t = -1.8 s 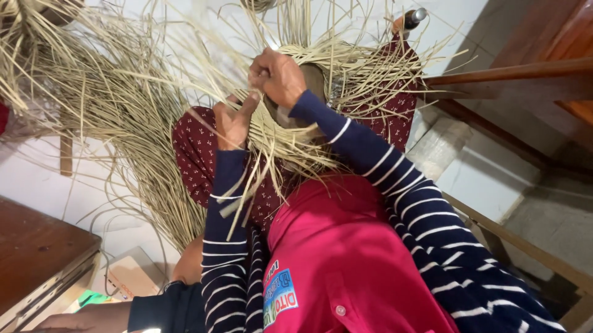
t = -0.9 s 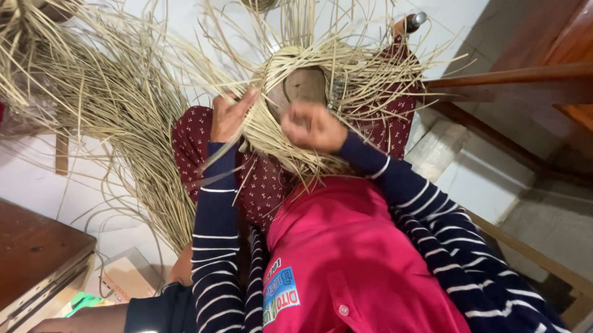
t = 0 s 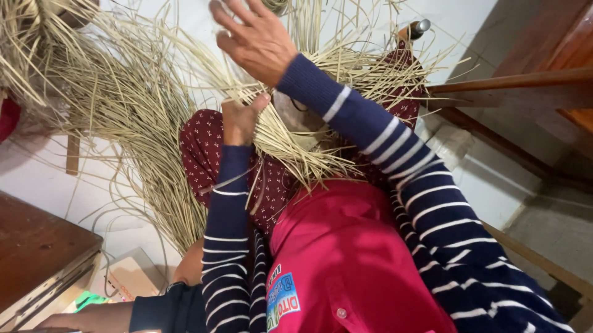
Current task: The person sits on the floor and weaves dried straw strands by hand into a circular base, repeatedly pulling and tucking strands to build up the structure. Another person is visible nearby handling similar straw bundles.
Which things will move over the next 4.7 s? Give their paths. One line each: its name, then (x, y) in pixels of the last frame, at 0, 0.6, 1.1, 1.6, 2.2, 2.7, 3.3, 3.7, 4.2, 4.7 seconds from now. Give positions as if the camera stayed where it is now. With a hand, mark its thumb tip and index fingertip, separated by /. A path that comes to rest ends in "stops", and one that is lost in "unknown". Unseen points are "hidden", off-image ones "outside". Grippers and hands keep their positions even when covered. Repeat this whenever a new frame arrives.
left hand: (270, 95)/(243, 96) (262, 95)/(254, 120) (270, 96)/(251, 97) (264, 97)/(247, 98) (260, 128)/(251, 125) (253, 125)/(253, 123) (250, 126)/(251, 122) (247, 121)/(251, 122) (248, 122)/(248, 120) (257, 123)/(251, 119)
right hand: (238, 48)/(236, 45) (265, 93)/(268, 90) (229, 146)/(230, 148) (239, 160)/(242, 163) (240, 178)/(238, 183) (287, 122)/(253, 121) (250, 113)/(250, 103) (246, 127)/(254, 114) (253, 120)/(263, 106) (244, 121)/(255, 113)

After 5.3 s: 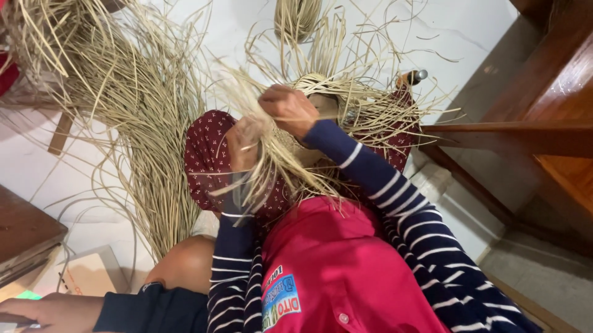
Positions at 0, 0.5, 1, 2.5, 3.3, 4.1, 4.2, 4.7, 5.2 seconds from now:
left hand: (266, 124)/(264, 127) (268, 126)/(266, 124) (266, 119)/(264, 118) (274, 111)/(272, 114) (273, 111)/(272, 114) (290, 110)/(284, 103) (284, 115)/(278, 107) (279, 113)/(272, 115) (280, 114)/(275, 117)
right hand: (263, 111)/(267, 116) (269, 121)/(274, 121) (259, 118)/(270, 106) (275, 119)/(277, 118) (267, 98)/(276, 96) (272, 105)/(274, 96) (275, 111)/(281, 99) (284, 114)/(288, 113) (279, 110)/(289, 104)

